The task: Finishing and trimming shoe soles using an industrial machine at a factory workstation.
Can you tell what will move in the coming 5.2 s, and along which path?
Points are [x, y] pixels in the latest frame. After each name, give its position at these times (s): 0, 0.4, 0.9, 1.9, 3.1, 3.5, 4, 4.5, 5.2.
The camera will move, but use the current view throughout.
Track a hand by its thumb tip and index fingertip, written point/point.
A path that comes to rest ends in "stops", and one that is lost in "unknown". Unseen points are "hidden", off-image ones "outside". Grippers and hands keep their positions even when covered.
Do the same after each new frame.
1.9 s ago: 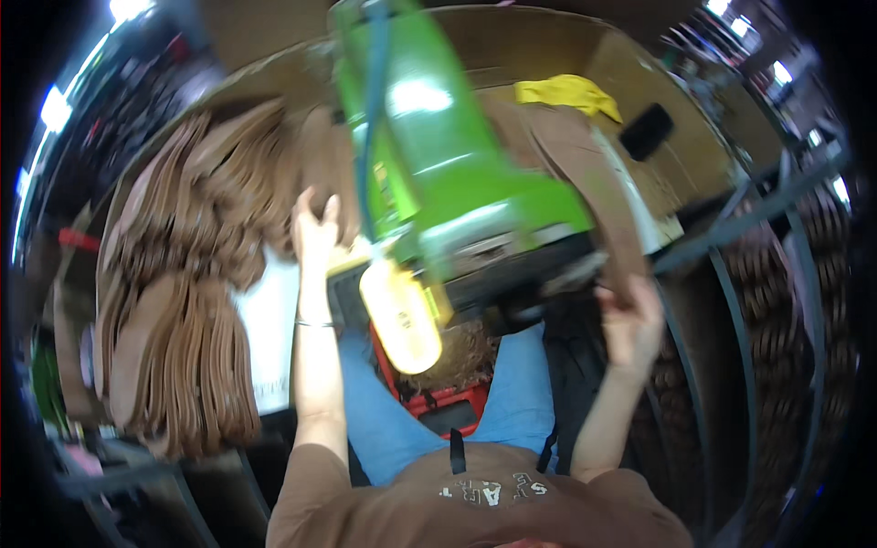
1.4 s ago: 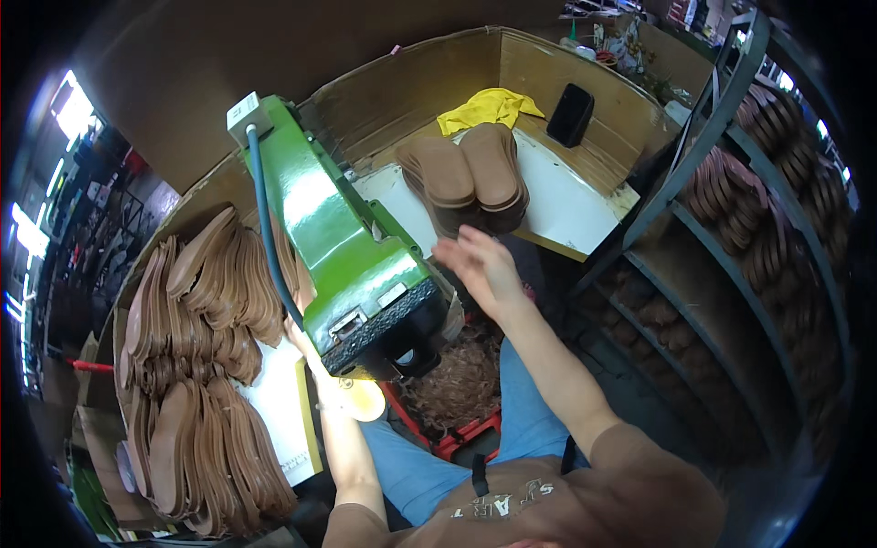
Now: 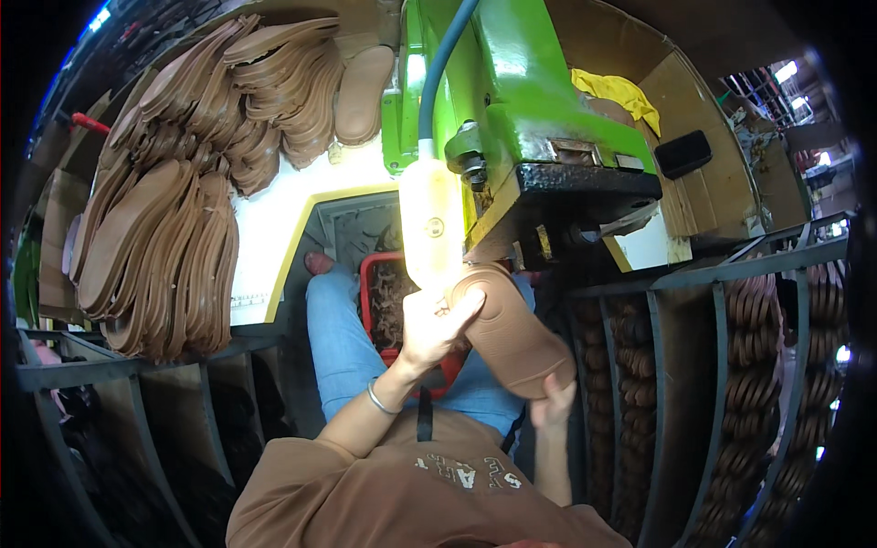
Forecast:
brown shoe sole: [513, 333] [524, 295] [417, 317] [502, 347] [494, 332] [495, 346] [523, 332] [520, 314] [488, 309]
left hand: [476, 297]/[476, 283] [464, 297]/[461, 284] [338, 321]/[336, 300] [483, 297]/[483, 283] [498, 284]/[489, 279] [482, 293]/[481, 289] [480, 297]/[476, 300] [486, 293]/[478, 288] [434, 306]/[427, 287]
right hand: [549, 374]/[553, 350] [607, 263]/[607, 243] [512, 282]/[510, 255] [518, 417]/[516, 395] [480, 384]/[465, 377] [487, 407]/[471, 399] [563, 384]/[560, 366] [559, 340]/[556, 322] [584, 282]/[578, 272]

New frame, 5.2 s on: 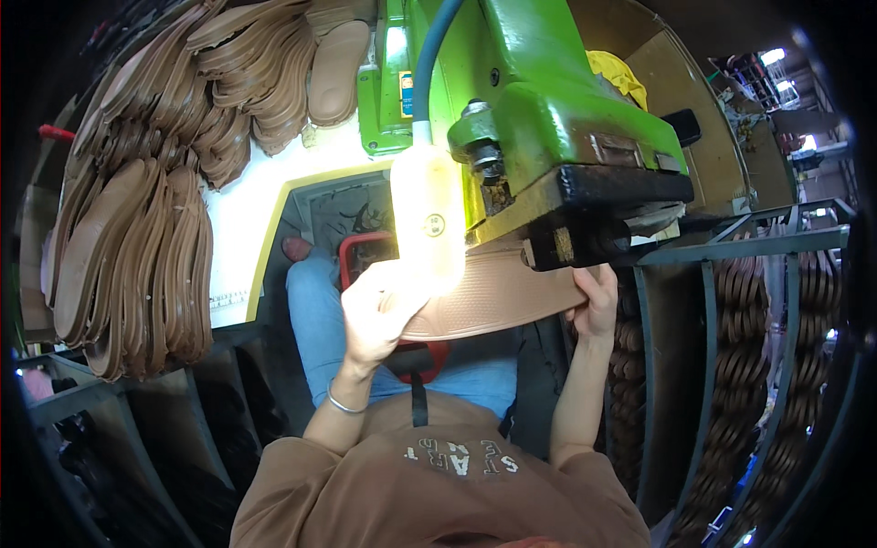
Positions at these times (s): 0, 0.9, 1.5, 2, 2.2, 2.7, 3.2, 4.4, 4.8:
brown shoe sole: [482, 296] [464, 320] [472, 330] [474, 289] [429, 300] [428, 314] [567, 157] [601, 110] [607, 109]
left hand: [425, 295]/[417, 275] [462, 319]/[459, 287] [457, 298]/[456, 278] [404, 285]/[398, 252] [332, 303]/[333, 276] [407, 365]/[397, 354] [525, 252]/[515, 232] [557, 131]/[519, 103] [349, 129]/[306, 114]
right hand: [580, 265]/[573, 254] [474, 269]/[484, 252] [489, 381]/[489, 365] [573, 247]/[572, 243] [507, 255]/[511, 248] [426, 266]/[453, 263] [540, 267]/[561, 251] [601, 122]/[613, 122] [549, 222]/[557, 214]

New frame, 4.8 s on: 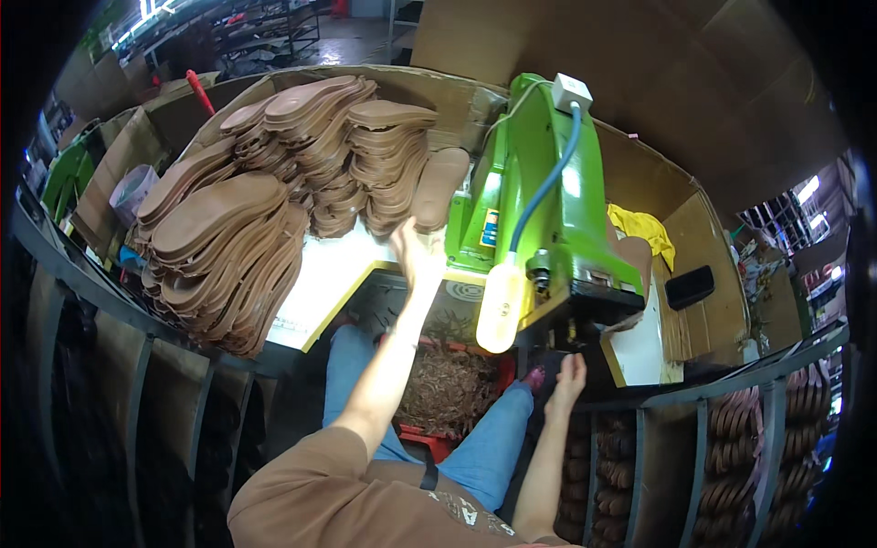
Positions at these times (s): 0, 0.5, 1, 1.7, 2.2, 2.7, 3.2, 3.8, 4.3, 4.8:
brown shoe sole: [438, 188] [439, 194] [432, 345] [495, 420] [492, 417] [499, 417] [525, 420] [527, 385] [463, 384] [500, 381]
left hand: [437, 241]/[411, 216] [445, 236]/[418, 215] [359, 344]/[360, 319] [489, 381]/[496, 365] [501, 388]/[492, 354] [510, 375]/[505, 369] [502, 394]/[498, 377] [482, 376]/[483, 363] [389, 385]/[393, 372] [462, 375]/[462, 364]
right hand: [569, 357]/[576, 354] [491, 377]/[497, 371] [468, 399]/[483, 374] [481, 469]/[489, 457] [451, 477]/[453, 462] [453, 478]/[454, 461] [538, 478]/[546, 464] [593, 389]/[602, 378] [538, 389]/[547, 366] [572, 386]/[578, 378]

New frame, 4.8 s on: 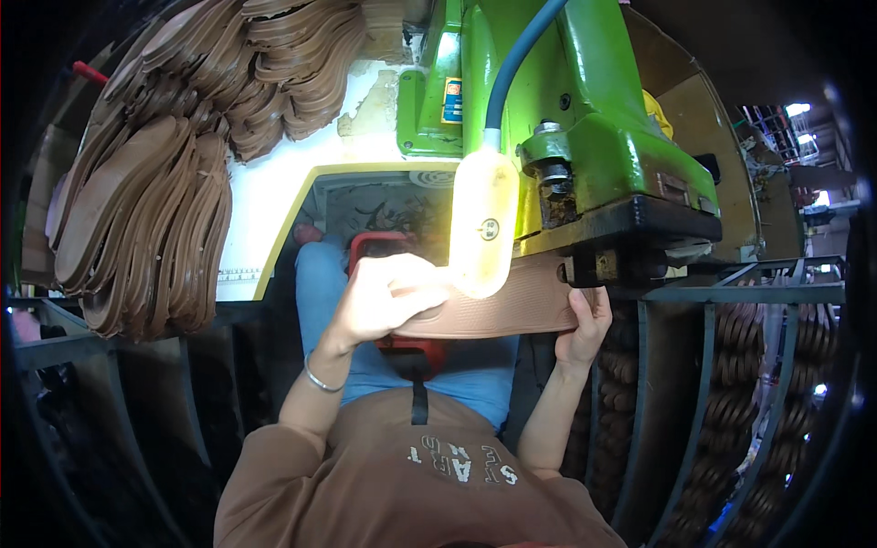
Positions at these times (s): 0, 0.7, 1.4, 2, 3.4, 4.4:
brown shoe sole: [486, 301] [425, 320] [461, 343] [532, 305] [480, 320] [467, 321]
left hand: [438, 295]/[436, 280] [350, 340]/[347, 326] [455, 305]/[455, 286] [465, 299]/[465, 274] [476, 324]/[473, 299] [431, 366]/[426, 342]
right hand: [576, 290]/[581, 280] [495, 285]/[503, 256] [463, 412]/[461, 394] [606, 290]/[611, 274] [494, 326]/[514, 292] [519, 277]/[523, 273]

